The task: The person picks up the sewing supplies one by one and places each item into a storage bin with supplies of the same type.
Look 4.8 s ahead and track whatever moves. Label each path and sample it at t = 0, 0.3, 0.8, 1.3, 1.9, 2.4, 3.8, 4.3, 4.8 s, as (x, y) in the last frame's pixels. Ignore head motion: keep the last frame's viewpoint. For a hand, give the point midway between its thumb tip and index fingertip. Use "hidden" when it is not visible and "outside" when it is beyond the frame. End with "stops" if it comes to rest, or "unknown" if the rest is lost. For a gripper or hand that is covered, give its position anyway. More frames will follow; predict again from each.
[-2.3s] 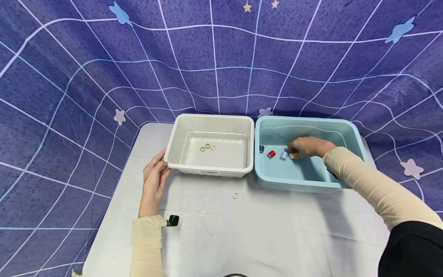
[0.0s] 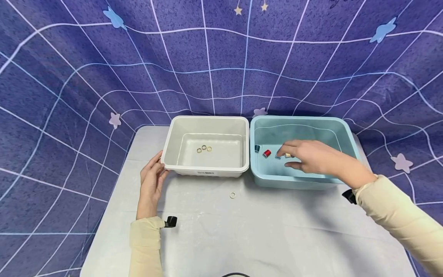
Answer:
gold ring thimble: (232, 195) (232, 195) (232, 195) (232, 195) (232, 195) (232, 195) (231, 195) (226, 194) (218, 191)
right hand: (277, 163) (268, 173) (255, 182) (245, 189) (230, 199) (225, 198) (225, 197) (219, 196) (212, 194)

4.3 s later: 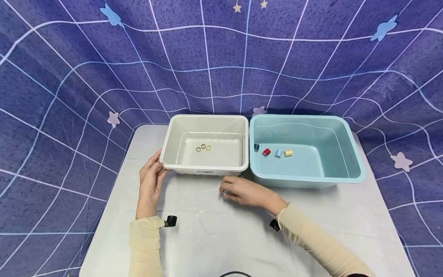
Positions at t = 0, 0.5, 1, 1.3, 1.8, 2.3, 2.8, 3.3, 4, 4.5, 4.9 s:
gold ring thimble: (225, 193) (218, 190) (211, 184) (207, 174) (198, 152) (199, 134) (206, 135) (200, 142) (198, 150) (200, 152) (202, 153)
right hand: (218, 195) (212, 193) (205, 188) (200, 177) (193, 155) (194, 136) (200, 135) (197, 143) (199, 153) stops

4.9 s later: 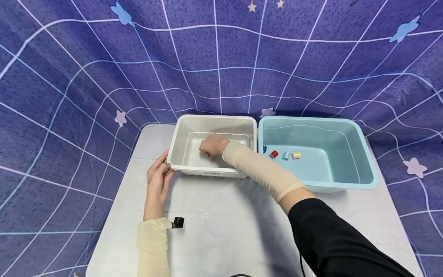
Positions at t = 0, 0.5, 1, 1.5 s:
right hand: (207, 156) (207, 149) (213, 148) (243, 160)

